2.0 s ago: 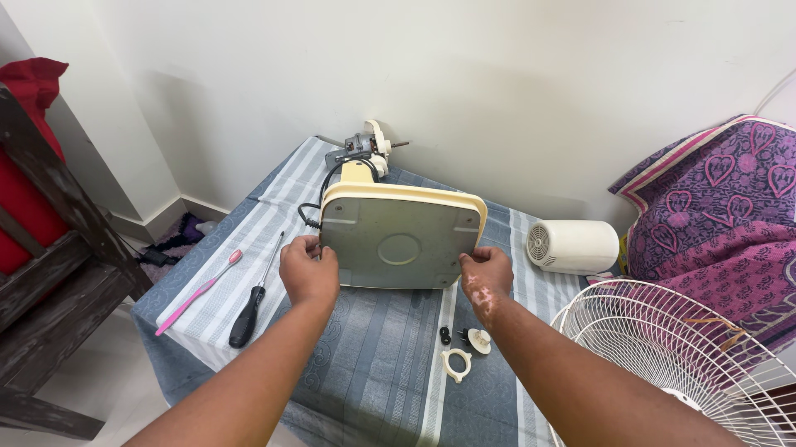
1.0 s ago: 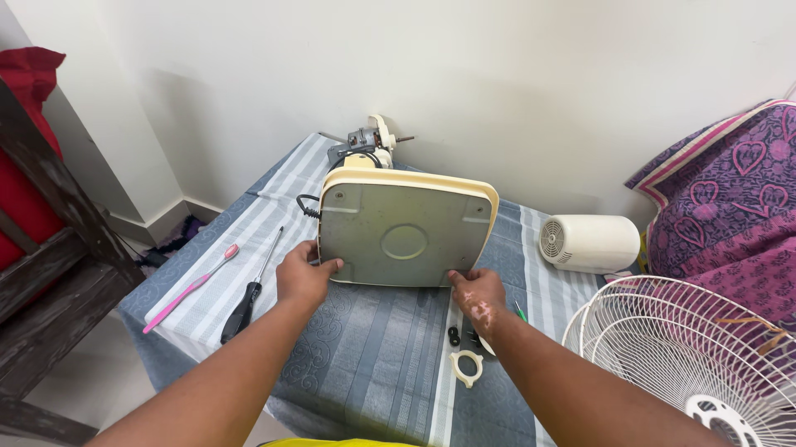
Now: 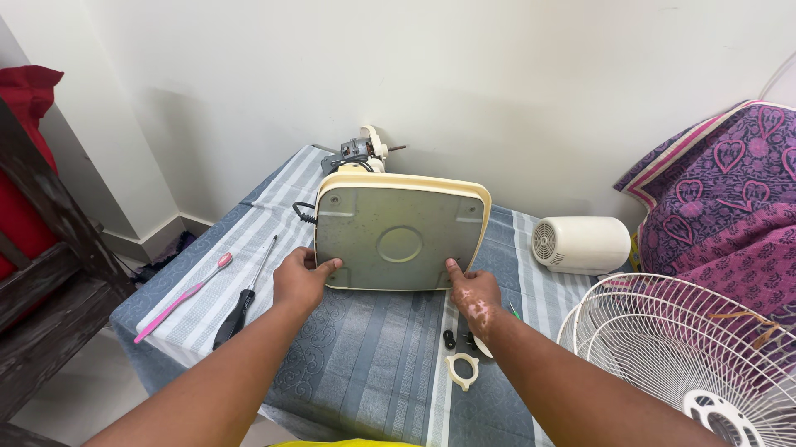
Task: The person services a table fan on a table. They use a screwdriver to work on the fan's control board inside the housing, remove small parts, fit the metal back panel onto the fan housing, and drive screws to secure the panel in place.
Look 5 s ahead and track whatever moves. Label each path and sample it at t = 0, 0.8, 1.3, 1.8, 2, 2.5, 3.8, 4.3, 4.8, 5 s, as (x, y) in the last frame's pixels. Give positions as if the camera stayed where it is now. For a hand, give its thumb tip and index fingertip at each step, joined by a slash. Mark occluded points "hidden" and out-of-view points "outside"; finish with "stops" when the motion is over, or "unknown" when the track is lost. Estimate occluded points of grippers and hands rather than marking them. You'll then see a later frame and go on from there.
green tester screwdriver with clear handle: (514, 312) (514, 312) (514, 312) (514, 312) (514, 312) (514, 312) (515, 333) (512, 340) (488, 322) (478, 318)
small black rubber foot with screw: (448, 335) (448, 335) (448, 335) (448, 335) (448, 335) (448, 335) (448, 326) (444, 315) (455, 288) (459, 279)
left hand: (342, 261)/(322, 259) (373, 313)/(358, 318) (430, 345)/(419, 342) (441, 352)/(428, 344) (443, 341)/(432, 333) (441, 329)/(441, 315) (446, 329)/(448, 319) (442, 313)/(441, 303) (457, 290)/(451, 275) (458, 279)/(452, 265)
right hand: (447, 260)/(454, 288) (483, 330)/(485, 346) (503, 361)/(503, 371) (499, 369)/(499, 375) (499, 362)/(504, 369) (505, 342)/(524, 337) (503, 358)/(512, 366) (498, 355)/(517, 366) (484, 331)/(502, 339) (477, 333)/(495, 336)

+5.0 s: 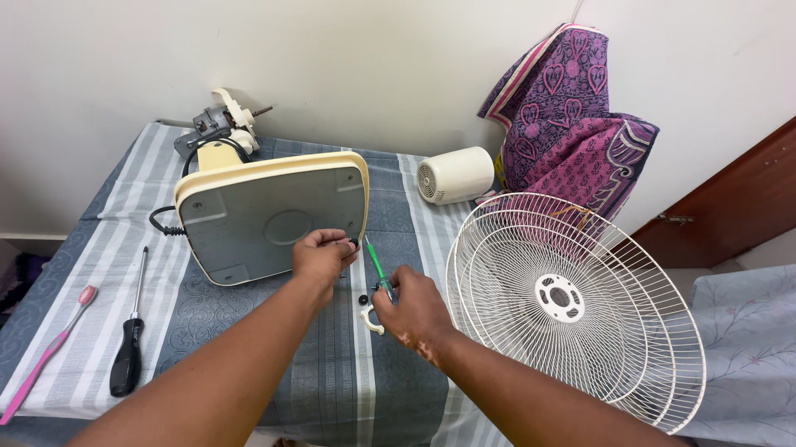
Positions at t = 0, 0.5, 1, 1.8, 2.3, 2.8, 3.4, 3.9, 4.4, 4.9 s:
green tester screwdriver with clear handle: (379, 271) (379, 272) (381, 272) (383, 259) (380, 256) (413, 290) (411, 306) (400, 303) (396, 318) (396, 318)
small black rubber foot with screw: (354, 243) (361, 236) (362, 238) (365, 216) (359, 212) (344, 276) (347, 295) (340, 303) (299, 315) (223, 333)
left hand: (354, 244)/(346, 231) (357, 237)/(354, 229) (361, 239)/(356, 227) (361, 213)/(351, 208) (352, 208)/(340, 209) (338, 268)/(337, 265) (342, 291)/(337, 283) (336, 299)/(332, 291) (296, 316)/(284, 308) (222, 335)/(211, 327)
right hand: (377, 292)/(393, 288) (381, 298)/(393, 294) (385, 298)/(398, 292) (382, 285)/(398, 273) (381, 280)/(395, 270) (406, 305)/(417, 318) (410, 322)/(423, 329) (394, 306)/(409, 288) (339, 313)/(348, 285) (268, 318)/(278, 288)

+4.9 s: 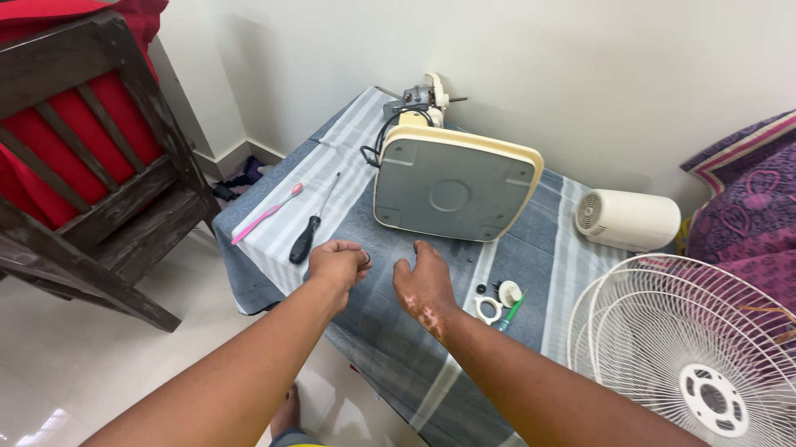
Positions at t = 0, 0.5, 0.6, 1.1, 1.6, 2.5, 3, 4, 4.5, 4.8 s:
black-handled screwdriver: (313, 222) (313, 222) (313, 222) (313, 222) (312, 222) (351, 254) (423, 289) (547, 273) (558, 268) (554, 269)
small black rubber foot with screw: (366, 258) hidden hidden hidden hidden hidden hidden (518, 199) (523, 185) (521, 182)
left hand: (365, 259)/(360, 250) (319, 233)/(314, 227) (311, 228)/(306, 222) (295, 227)/(291, 220) (303, 227)/(301, 221) (344, 257)/(342, 250) (412, 292)/(410, 285) (518, 206)/(515, 194) (522, 190)/(521, 180) (522, 189)/(518, 180)
right hand: (405, 261)/(420, 243) (339, 241)/(357, 230) (329, 239)/(347, 230) (304, 228)/(322, 227) (301, 229)/(322, 230) (341, 265)/(350, 260) (415, 309)/(420, 302) (541, 293)/(540, 287) (549, 289)/(548, 282) (546, 291)/(547, 283)

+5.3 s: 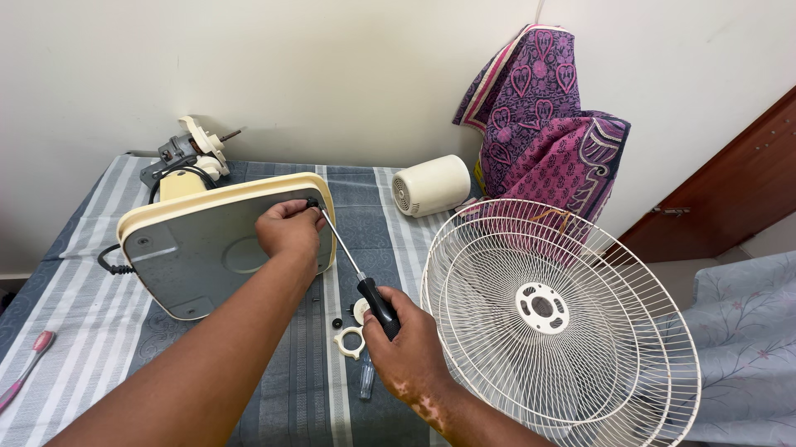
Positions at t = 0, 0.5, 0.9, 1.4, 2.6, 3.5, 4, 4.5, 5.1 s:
left hand: (316, 210)/(310, 204) (313, 208)/(308, 203) (313, 210)/(307, 204) (310, 211)/(306, 205) (308, 210)/(307, 206) (315, 207)/(327, 216) stops
right hand: (363, 317)/(364, 304) (365, 314)/(365, 298) (365, 315)/(368, 297) (364, 317)/(367, 298) (362, 314)/(372, 287) (354, 317)/(367, 299) (363, 303)/(362, 308) (360, 306)/(369, 301) (352, 305)/(358, 307)

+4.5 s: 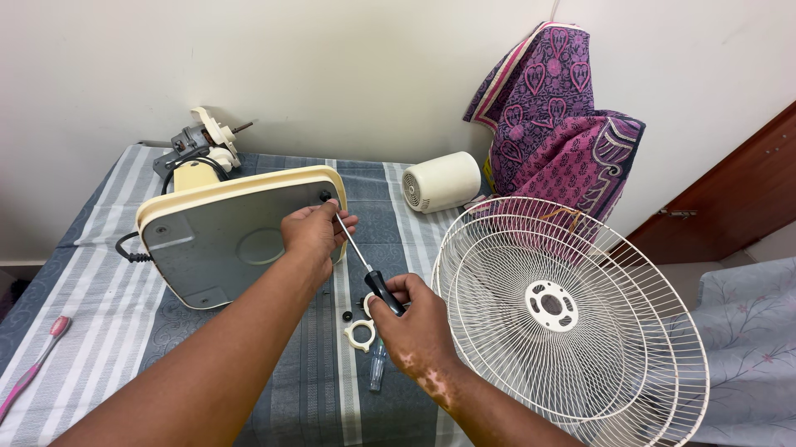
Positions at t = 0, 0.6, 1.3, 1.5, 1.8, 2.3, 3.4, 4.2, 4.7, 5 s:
right hand: (372, 299)/(381, 295) (365, 298)/(370, 301) (365, 297)/(371, 295) (366, 300)/(376, 298) (371, 295)/(370, 313) (366, 297)/(370, 305) (371, 291)/(371, 307) (370, 287)/(367, 305) stops

